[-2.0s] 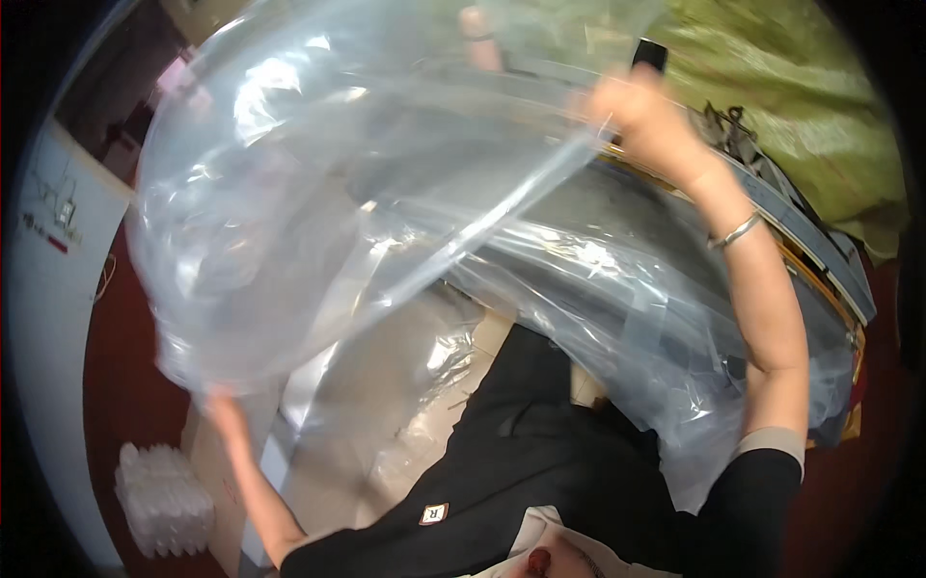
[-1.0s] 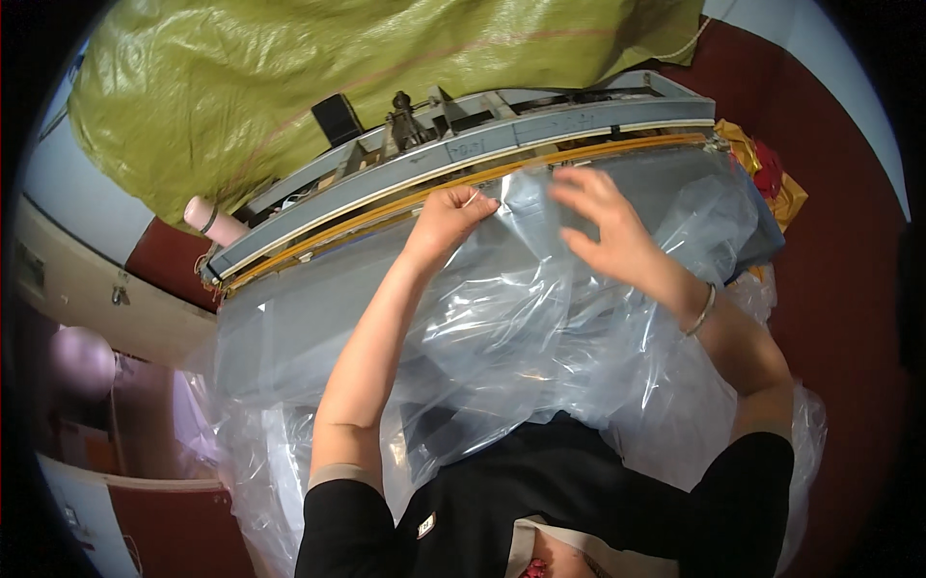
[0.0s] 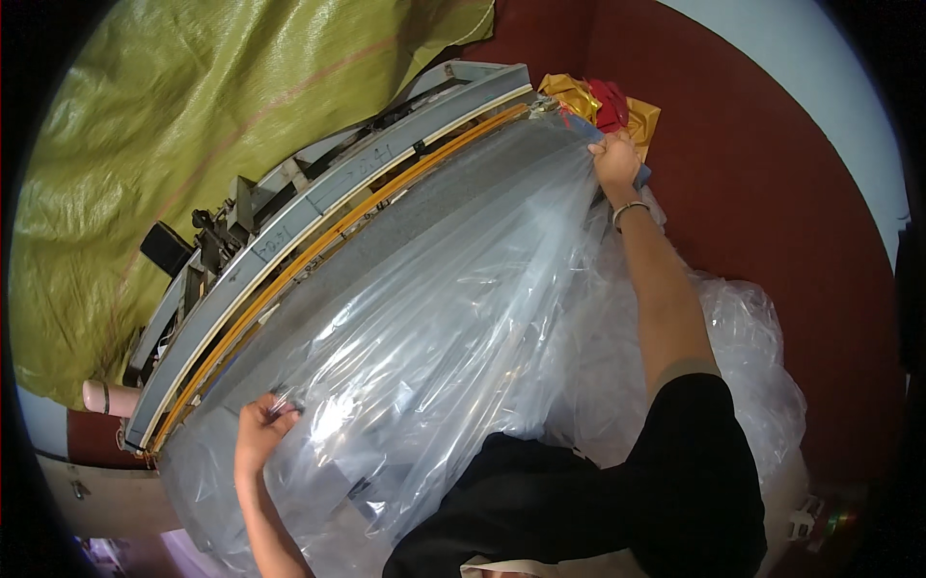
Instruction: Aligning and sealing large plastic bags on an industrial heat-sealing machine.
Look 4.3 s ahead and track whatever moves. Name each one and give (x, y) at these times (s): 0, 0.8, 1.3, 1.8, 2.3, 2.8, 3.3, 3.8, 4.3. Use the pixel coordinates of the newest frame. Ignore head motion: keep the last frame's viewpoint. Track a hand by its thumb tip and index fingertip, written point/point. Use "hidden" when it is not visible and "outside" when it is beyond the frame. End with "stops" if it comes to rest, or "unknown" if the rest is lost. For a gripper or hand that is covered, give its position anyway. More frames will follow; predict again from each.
large clear plastic bag: (441, 340) (354, 431) (357, 429) (354, 405) (360, 375) (347, 377) (299, 451) (348, 443) (358, 430)
left hand: (294, 418)/(286, 420) (215, 433)/(212, 433) (226, 422)/(215, 412) (165, 435)/(171, 434) (169, 417)/(175, 421) (170, 423)/(168, 427) (172, 506)/(167, 511) (263, 485)/(225, 470) (213, 434)/(204, 429)
right hand: (593, 147)/(604, 144) (596, 133)/(605, 131) (634, 121)/(632, 122) (599, 98)/(598, 95) (504, 114)/(511, 116) (513, 110)/(520, 111) (327, 266)/(337, 258) (583, 191)/(599, 191) (620, 194)/(632, 198)

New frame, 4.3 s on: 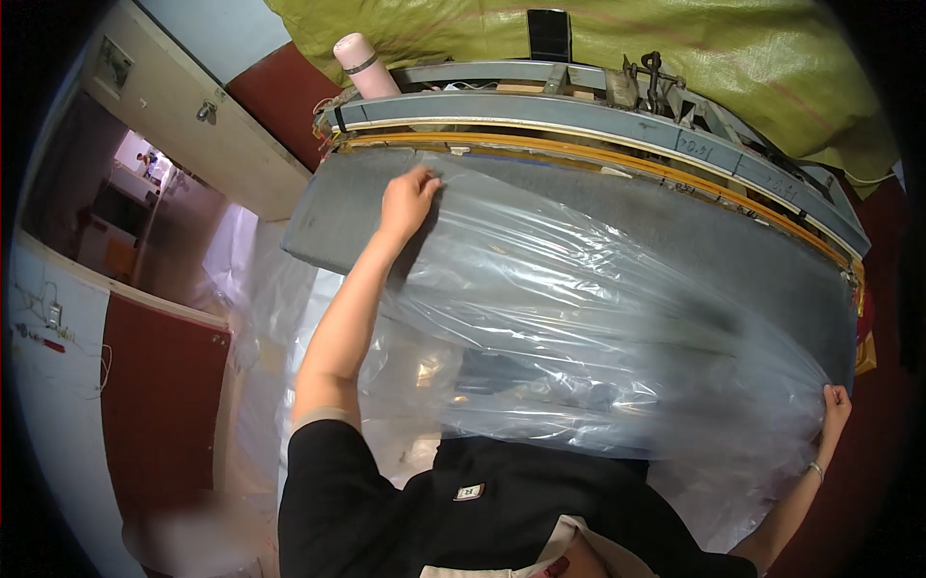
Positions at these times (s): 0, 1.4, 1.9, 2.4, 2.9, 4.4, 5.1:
large clear plastic bag: (572, 318) (598, 282) (626, 335) (612, 313) (593, 336) (537, 282) (671, 325)
left hand: (440, 185)/(433, 173) (367, 137)/(370, 144) (332, 283)/(322, 274) (291, 293)/(296, 295) (614, 211)/(607, 111) (211, 135)/(208, 134) (415, 138)/(415, 135)
right hand: (829, 385)/(830, 397) (832, 254)/(834, 253) (863, 390)/(865, 400) (841, 207)/(834, 179) (723, 154)/(715, 105) (867, 357)/(862, 361) (851, 341)/(850, 354)

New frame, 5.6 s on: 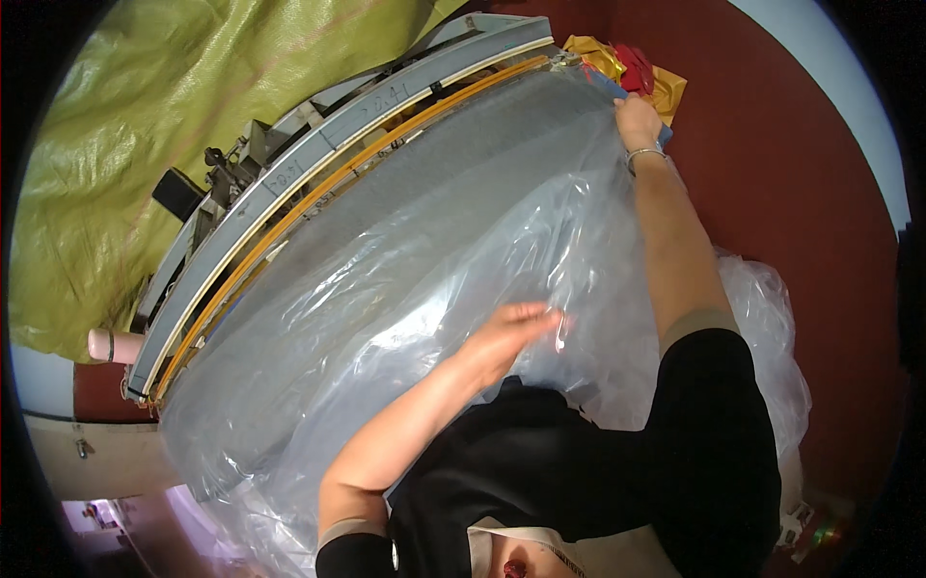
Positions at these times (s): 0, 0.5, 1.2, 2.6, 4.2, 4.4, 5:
large clear plastic bag: (441, 303) (402, 387) (405, 375) (350, 386) (358, 332) (353, 338) (290, 421)
left hand: (559, 329)/(562, 323) (343, 466)/(354, 451) (350, 480)/(348, 471) (194, 388)/(191, 390) (164, 391)/(165, 394) (164, 398)/(162, 398) (154, 467)/(150, 465)
right hand: (618, 99)/(631, 104) (616, 99)/(628, 103) (623, 95)/(634, 99) (633, 94)/(644, 96) (541, 59)/(548, 63) (552, 54)/(557, 57) (180, 312)/(173, 292)

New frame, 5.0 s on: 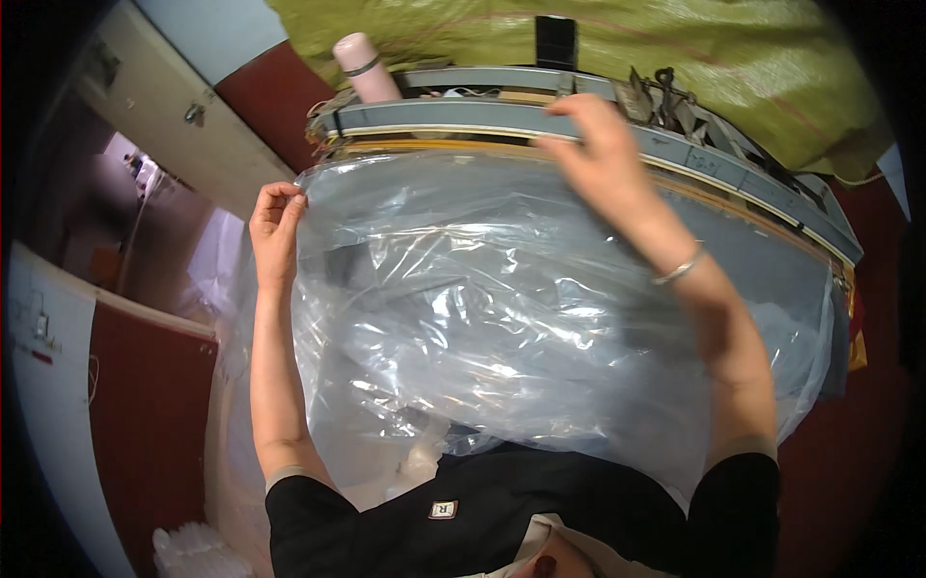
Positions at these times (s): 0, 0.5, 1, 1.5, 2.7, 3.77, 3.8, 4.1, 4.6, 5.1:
large clear plastic bag: (506, 311) (587, 384) (586, 351) (578, 309) (517, 326) (618, 342) (617, 337) (638, 330) (656, 344) (601, 346)
left hand: (300, 197)/(298, 192) (283, 232)/(286, 223) (279, 195)/(283, 190) (435, 149)/(438, 152) (371, 184)/(361, 177) (244, 190)/(242, 183) (241, 177)/(234, 172) (353, 196)/(324, 177) (678, 406)/(679, 396) (533, 434)/(538, 389)
right hand: (560, 137)/(569, 116) (453, 221)/(464, 210) (597, 190)/(601, 187) (728, 208)/(733, 214) (477, 176)/(495, 164) (856, 367)/(856, 376) (854, 355)/(855, 364) (845, 353)/(847, 364) (845, 349)/(846, 358) (844, 345)/(846, 351)

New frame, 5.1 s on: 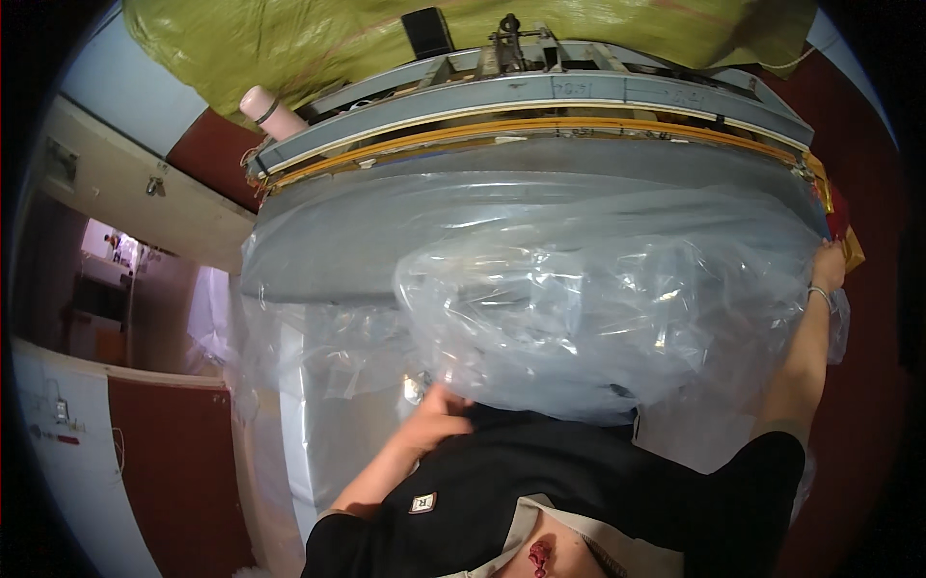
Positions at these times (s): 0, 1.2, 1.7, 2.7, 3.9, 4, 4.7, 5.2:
large clear plastic bag: (564, 303) (509, 315) (509, 304) (510, 297) (544, 255) (533, 256) (470, 294) (579, 304)
left hand: (459, 392)/(464, 349) (208, 324)/(217, 320) (290, 297)/(272, 271) (380, 191)/(373, 188) (301, 174)/(298, 176) (306, 174)/(305, 174) (313, 281)/(294, 258) (401, 227)/(401, 216)
right hand: (827, 239)/(832, 245) (825, 235)/(829, 240) (827, 237)/(832, 242) (844, 258)/(843, 262) (790, 161)/(795, 163) (790, 155)/(796, 157) (647, 167)/(659, 172) (790, 238)/(797, 251)

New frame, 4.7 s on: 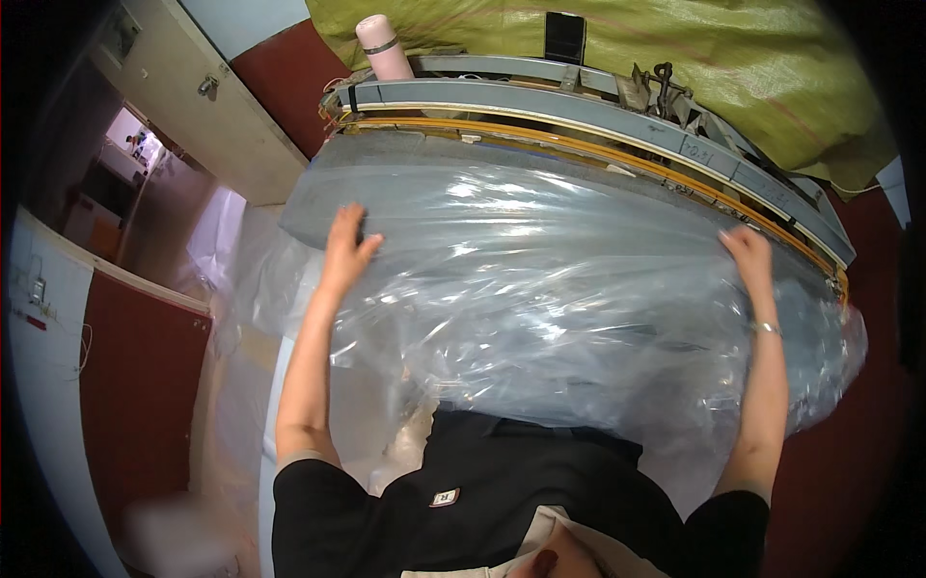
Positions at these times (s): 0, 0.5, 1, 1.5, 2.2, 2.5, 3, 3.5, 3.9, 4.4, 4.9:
large clear plastic bag: (550, 303) (612, 339) (620, 340) (616, 302) (608, 283) (626, 296) (674, 342) (622, 349) (581, 279) (568, 301) (628, 324)
left hand: (378, 237)/(365, 206) (502, 214)/(503, 204) (520, 193)/(504, 184) (459, 128)/(460, 136) (430, 123)/(430, 124) (479, 146)/(471, 147) (637, 202)/(626, 206) (587, 203)/(585, 196) (440, 249)/(431, 233) (413, 182)/(396, 159) (313, 210)/(308, 211)
right hand: (726, 240)/(733, 247) (809, 336)/(811, 349) (815, 338)/(814, 347) (803, 267)/(803, 268) (794, 239)/(795, 243) (812, 285)/(814, 289) (822, 289)/(829, 274) (617, 201)/(606, 204) (787, 252)/(784, 246) (836, 357)/(835, 365) (836, 355)/(835, 361)

